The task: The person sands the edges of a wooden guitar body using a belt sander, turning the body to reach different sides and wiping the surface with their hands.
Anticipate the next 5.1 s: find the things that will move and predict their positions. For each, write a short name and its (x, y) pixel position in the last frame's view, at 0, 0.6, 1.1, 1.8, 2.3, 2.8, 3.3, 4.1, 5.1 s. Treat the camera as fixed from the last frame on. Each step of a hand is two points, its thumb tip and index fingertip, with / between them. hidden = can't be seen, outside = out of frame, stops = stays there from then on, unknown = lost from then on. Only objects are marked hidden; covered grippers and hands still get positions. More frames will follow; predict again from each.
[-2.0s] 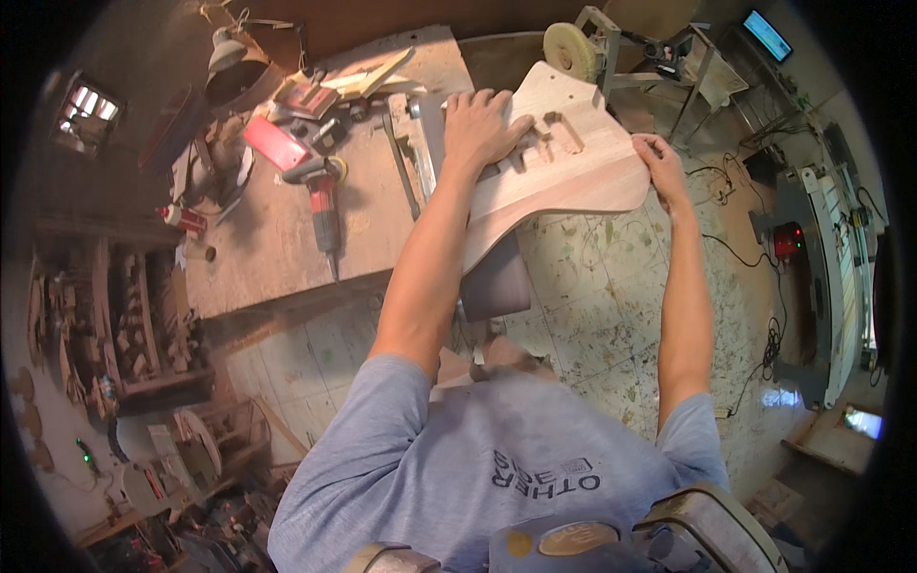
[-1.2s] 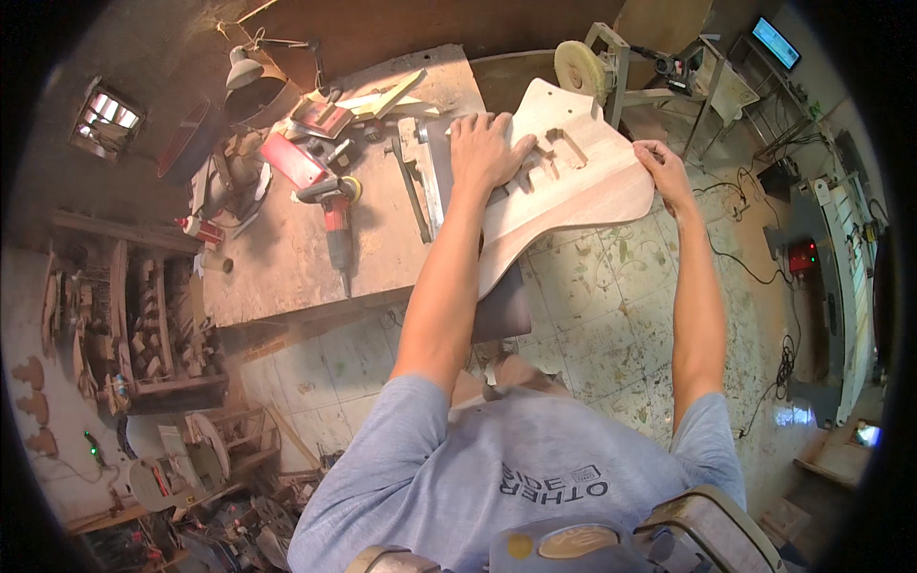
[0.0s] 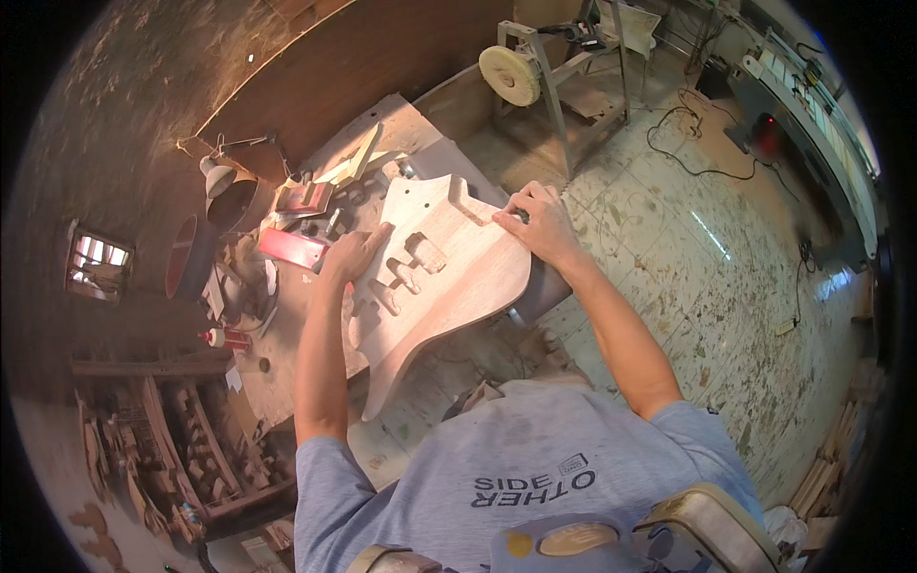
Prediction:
wooden guitar body: (433, 272) (444, 260) (517, 205) (541, 160) (532, 187) (532, 182) (491, 226) (458, 258) (449, 257)
left hand: (389, 225)/(373, 249) (406, 210)/(386, 237) (480, 182)/(455, 154) (506, 143)/(473, 126) (498, 165)/(467, 143) (500, 164)/(469, 144) (454, 203)/(430, 179) (420, 239)/(401, 226) (415, 231)/(402, 218)
right hand: (500, 218)/(512, 215) (516, 207)/(527, 206) (586, 156)/(591, 163) (586, 105)/(590, 112) (593, 134)/(597, 141) (591, 130)/(596, 136) (561, 175)/(574, 175) (521, 196)/(534, 194) (520, 205)/(535, 205)

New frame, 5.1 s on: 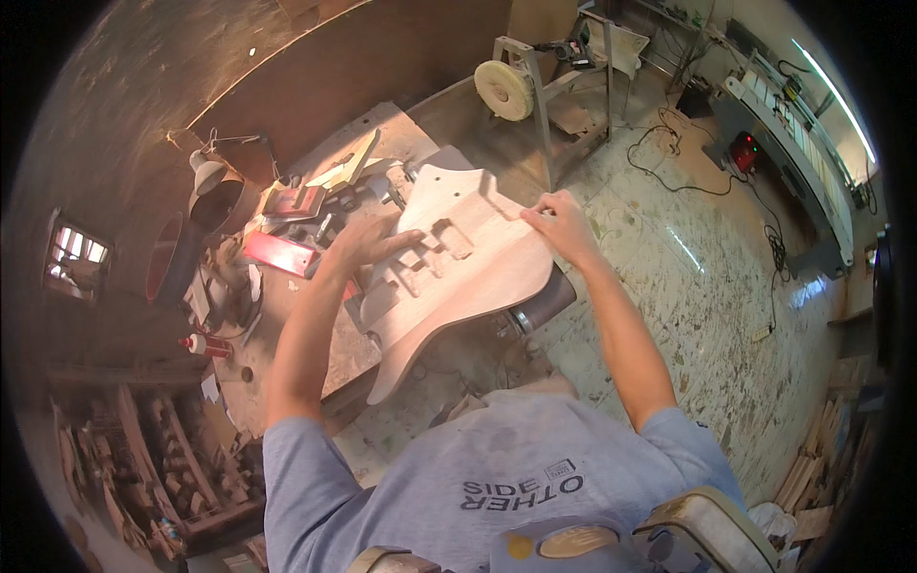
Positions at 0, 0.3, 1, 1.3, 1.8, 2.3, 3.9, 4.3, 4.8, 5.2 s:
wooden guitar body: (453, 264) (495, 248) (395, 217) (447, 260) (464, 284) (462, 280) (474, 304) (453, 300) (449, 292) (436, 290)
left hand: (421, 237)/(404, 224) (466, 221)/(441, 219) (450, 274)/(501, 301) (490, 292)/(542, 318) (509, 322)/(558, 340) (511, 322)/(558, 349) (505, 330)/(549, 358) (513, 314)/(572, 342) (504, 307)/(575, 340) (486, 301)/(561, 333)
right hand: (525, 215)/(537, 215) (568, 197)/(575, 203) (490, 82)/(473, 119) (514, 118)/(486, 154) (541, 102)/(487, 163) (561, 100)/(489, 155) (545, 128)/(499, 178) (551, 117)/(502, 166) (565, 103)/(503, 147) (561, 102)/(498, 149)

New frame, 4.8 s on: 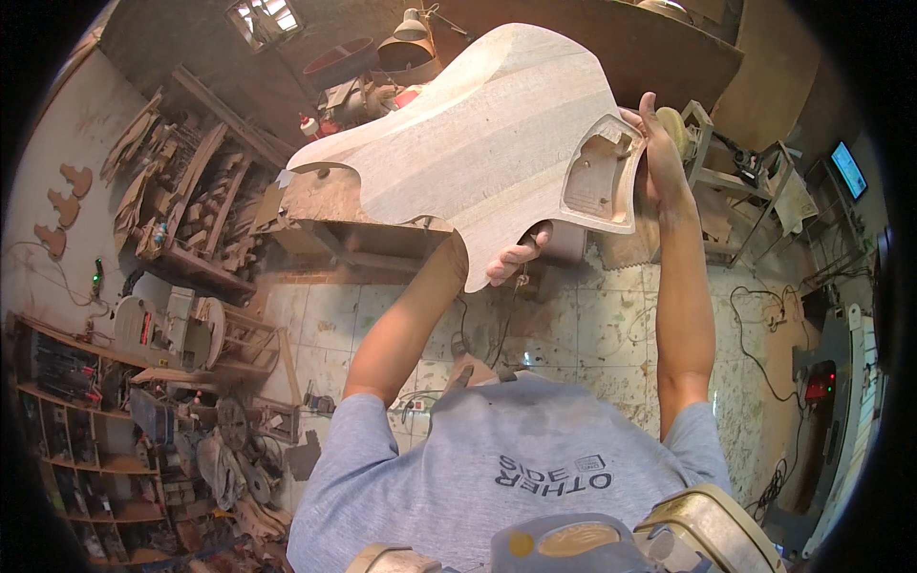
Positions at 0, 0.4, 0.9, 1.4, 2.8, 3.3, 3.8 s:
wooden guitar body: (487, 146) (482, 144) (475, 144) (477, 145) (474, 130) stops
left hand: (514, 184)/(543, 240) (508, 179)/(540, 237) (500, 181)/(535, 241) (509, 193)/(528, 247) (469, 163)/(525, 172) (458, 140)/(500, 142) (443, 140)/(486, 133)
right hand: (650, 97)/(597, 110) (648, 97)/(594, 110) (654, 98)/(598, 111) (651, 99)/(596, 112) (574, 130)/(574, 91) (532, 217)/(515, 113) (503, 259)/(523, 101)

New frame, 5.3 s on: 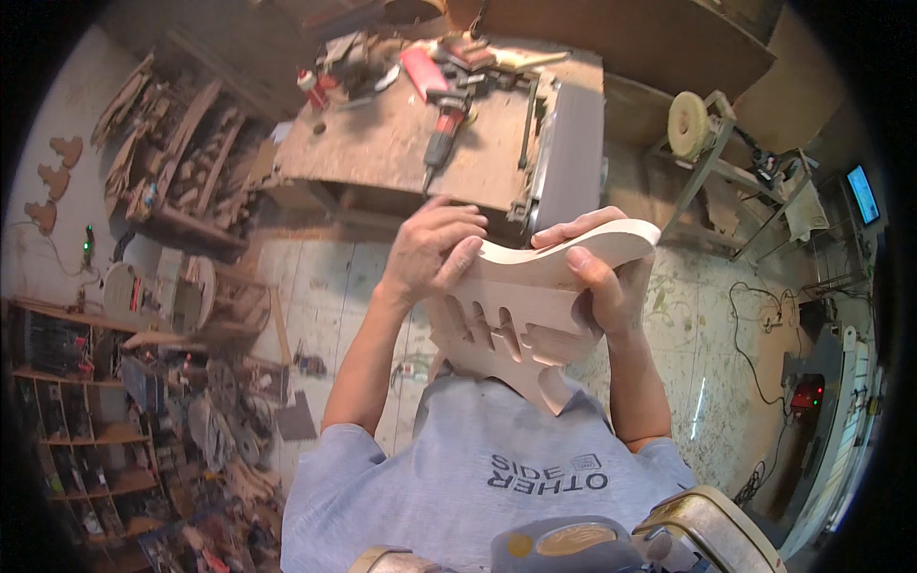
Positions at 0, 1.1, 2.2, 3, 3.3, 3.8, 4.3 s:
wooden guitar body: (519, 308) (497, 331) (543, 330) (549, 332) (555, 332) (539, 341) (545, 351)
left hand: (470, 240)/(479, 215) (492, 255)/(513, 276) (547, 277)/(555, 289) (553, 281)/(561, 295) (552, 275)/(561, 297) (540, 274)/(549, 290) (545, 288)/(556, 301)
right hand: (575, 252)/(570, 232) (481, 350)/(521, 325) (533, 306)/(574, 306) (537, 306)/(579, 308) (539, 311)/(585, 310) (529, 327)/(560, 336) (527, 342)/(568, 344)

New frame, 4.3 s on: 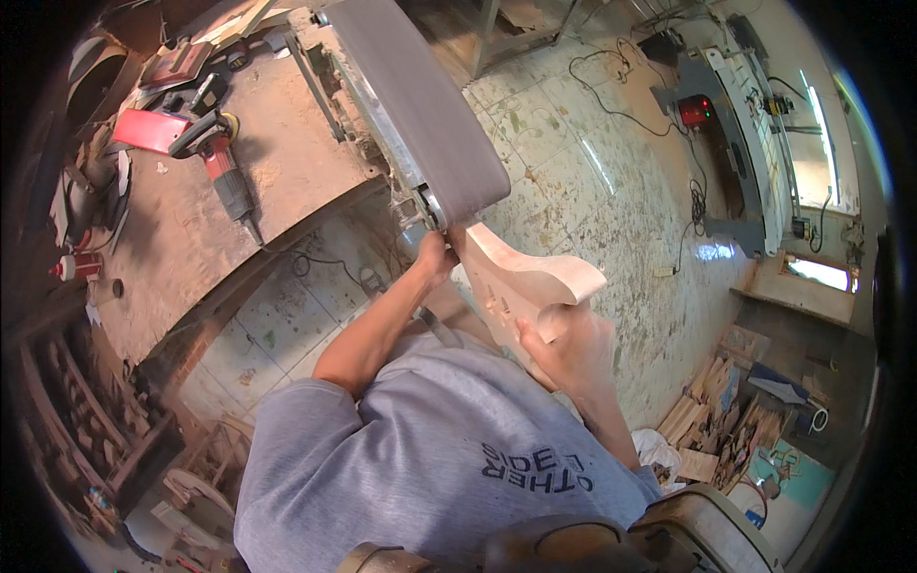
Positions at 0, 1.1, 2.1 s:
wooden guitar body: (513, 291) (499, 253) (519, 304)
left hand: (446, 221)/(462, 221) (437, 200)/(453, 201) (441, 225)/(456, 228)
right hand: (522, 325)/(553, 293) (492, 270)/(524, 238) (528, 343)/(552, 313)

